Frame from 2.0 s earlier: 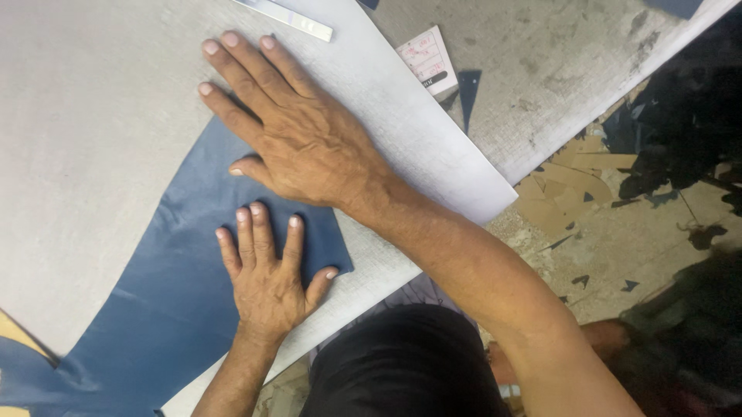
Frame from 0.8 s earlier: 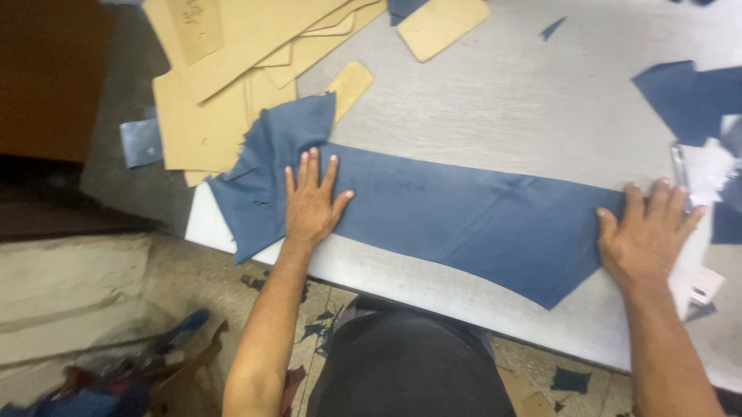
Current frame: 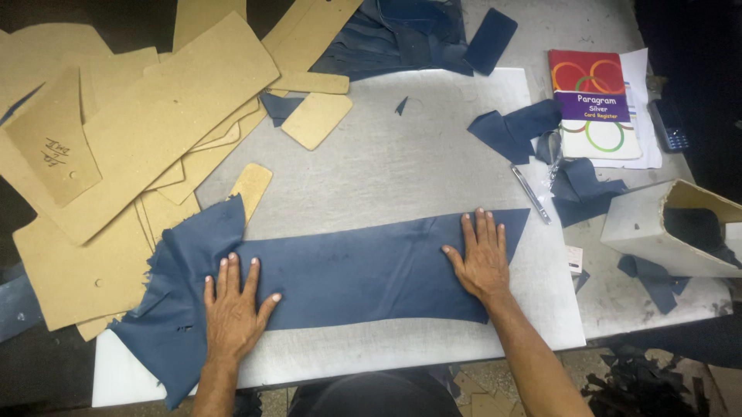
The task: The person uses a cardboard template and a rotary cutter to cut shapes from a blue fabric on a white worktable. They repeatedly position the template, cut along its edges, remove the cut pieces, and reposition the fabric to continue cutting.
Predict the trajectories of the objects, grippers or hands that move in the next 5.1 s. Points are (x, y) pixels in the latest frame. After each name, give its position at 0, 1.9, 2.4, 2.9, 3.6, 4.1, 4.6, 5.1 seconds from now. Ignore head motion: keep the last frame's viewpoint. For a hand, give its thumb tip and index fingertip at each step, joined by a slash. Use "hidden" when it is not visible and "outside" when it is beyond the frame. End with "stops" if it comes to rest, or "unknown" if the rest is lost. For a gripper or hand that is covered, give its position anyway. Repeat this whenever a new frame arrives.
small rectangular blue fabric piece: (490, 41) (490, 41) (490, 41) (490, 41) (490, 41) (490, 41) (490, 41) (481, 106)
right hand: (444, 243)/(468, 211) (453, 245)/(473, 216) (452, 246)/(472, 216) (453, 244)/(471, 216) (451, 257)/(463, 222) (442, 280)/(460, 239) (448, 139)/(452, 115) (486, 142)/(483, 141)

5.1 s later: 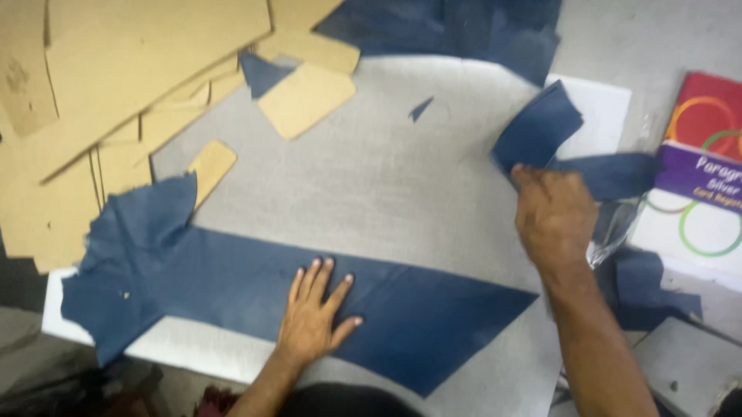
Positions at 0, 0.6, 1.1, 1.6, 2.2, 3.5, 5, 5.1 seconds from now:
small rectangular blue fabric piece: (537, 127) (436, 319) (465, 322) (465, 322) (452, 302) (352, 363) (481, 107) (481, 107)
left hand: (362, 320)/(349, 276) (342, 292)/(342, 275) (286, 306)/(278, 287) (285, 304)/(277, 286) (286, 303)/(276, 285) (286, 304)/(277, 286) (299, 303)/(282, 279) (307, 308)/(288, 275)
right hand: (523, 181)/(519, 179) (442, 370)/(446, 348) (477, 361)/(488, 365) (491, 337)/(516, 331) (470, 283)/(475, 277) (370, 361)/(376, 332) unknown

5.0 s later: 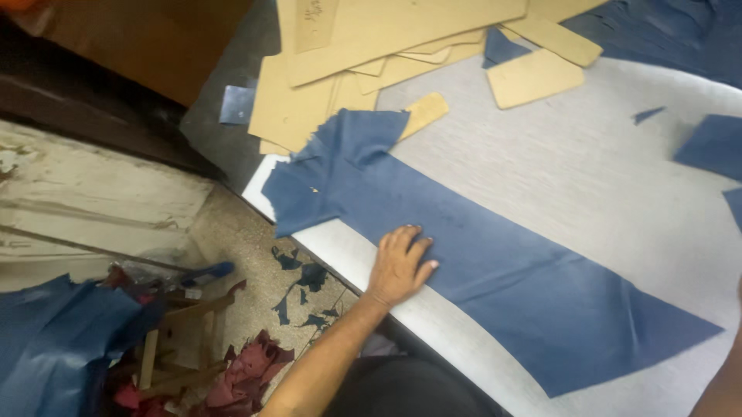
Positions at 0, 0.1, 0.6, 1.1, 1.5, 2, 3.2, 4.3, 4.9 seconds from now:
pile of large cardboard templates: (371, 35) (371, 35) (371, 35) (371, 35) (371, 35) (371, 35) (383, 1) (331, 30) (331, 30)
left hand: (437, 263)/(429, 236) (443, 270)/(436, 235) (454, 281)/(451, 234) (409, 194)/(403, 147) (409, 205)/(407, 156) (539, 86)/(543, 48) outside (391, 215)/(385, 174) (303, 208)/(284, 203)

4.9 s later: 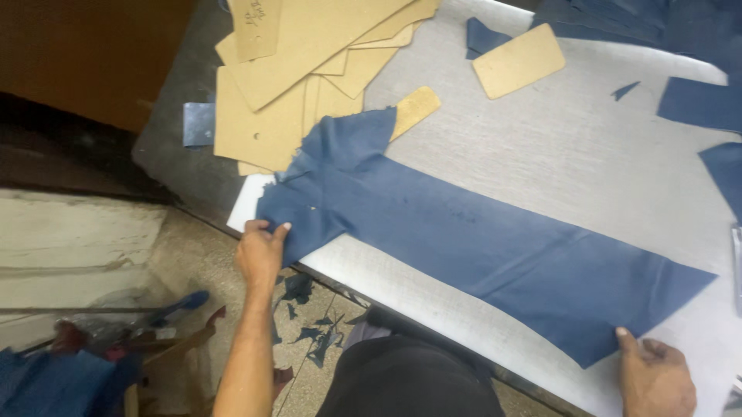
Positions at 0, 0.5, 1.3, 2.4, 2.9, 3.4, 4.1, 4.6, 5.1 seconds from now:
large blue fabric piece: (464, 232) (460, 238) (452, 264) (463, 267) (449, 263) (443, 243) stops
long cardboard template with hole: hidden hidden hidden hidden hidden outside outside outside (264, 43)
tag-shaped cardboard template: hidden hidden (289, 198) (289, 198) (289, 198) (287, 191) (203, 148) (218, 146) (218, 146)
left hand: (288, 226)/(264, 224) (264, 221)/(253, 213) (252, 250)/(257, 246) (298, 233)/(280, 217) (316, 217)/(291, 189) (295, 182)/(292, 179) (277, 120)/(261, 92) (377, 81)/(381, 66) (120, 53)/(128, 27)
right hand: (618, 332)/(653, 347) (646, 312)/(664, 315) (655, 332)/(663, 335) unknown

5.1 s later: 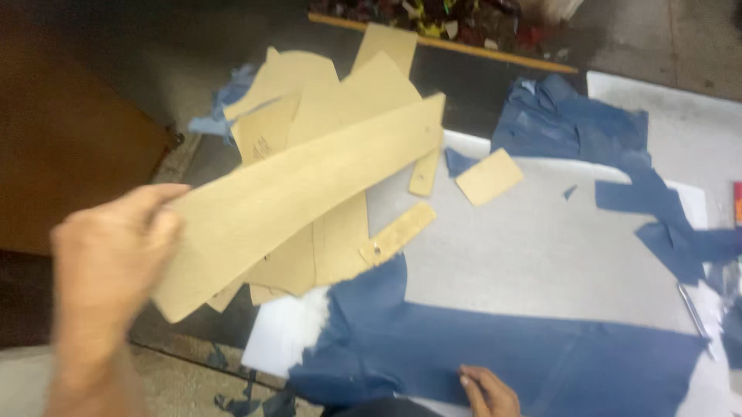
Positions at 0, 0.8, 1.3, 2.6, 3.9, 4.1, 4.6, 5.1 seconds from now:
large blue fabric piece: (475, 345) (475, 345) (475, 345) (475, 345) (464, 313) (463, 316) (481, 317) (481, 317)
long cardboard template with hole: (296, 191) (486, 362) outside (518, 369) (491, 362) (492, 363) (479, 368) (487, 369)
left hand: (173, 219)/(179, 195) outside outside (341, 360)/(351, 340) (326, 321)/(316, 321) (332, 340)/(322, 326) (338, 368)/(339, 348) (332, 364)/(331, 344)
right hand: (459, 370)/(459, 361) outside/(591, 405) outside/(666, 415) outside (355, 361)/(361, 321) (351, 356)/(357, 316) outside/(560, 402) outside

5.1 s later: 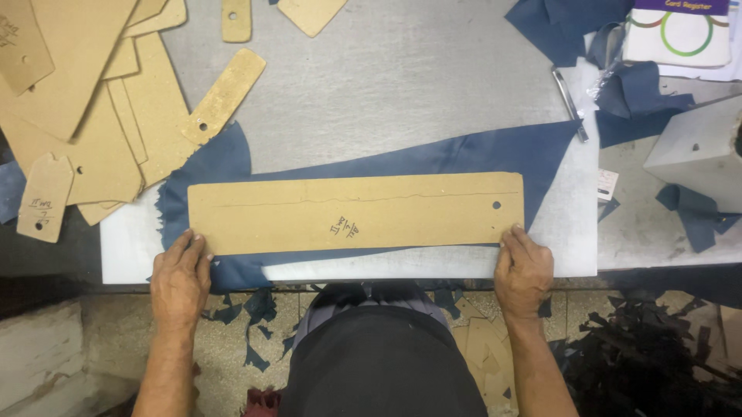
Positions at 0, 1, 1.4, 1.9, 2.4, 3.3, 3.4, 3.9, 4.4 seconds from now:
long cardboard template with hole: (356, 213) (353, 213) (366, 213) (375, 211) (373, 212) (431, 224) (425, 220) (375, 213) (378, 208)
left hand: (207, 255)/(199, 237) (252, 248)/(206, 230) (231, 254)/(208, 232) (203, 258)/(205, 236) (209, 262)/(207, 244) (361, 320)/(367, 297) (360, 310)/(363, 289) (213, 262)/(208, 248) (212, 260)/(209, 244)
right hand: (510, 241)/(510, 232) (522, 241)/(524, 230) (518, 240)/(522, 234) (517, 238)/(524, 230) (489, 216)/(503, 213) (509, 225)/(537, 216) (508, 227)/(540, 215) (505, 237)/(542, 217) (491, 223)/(506, 226)

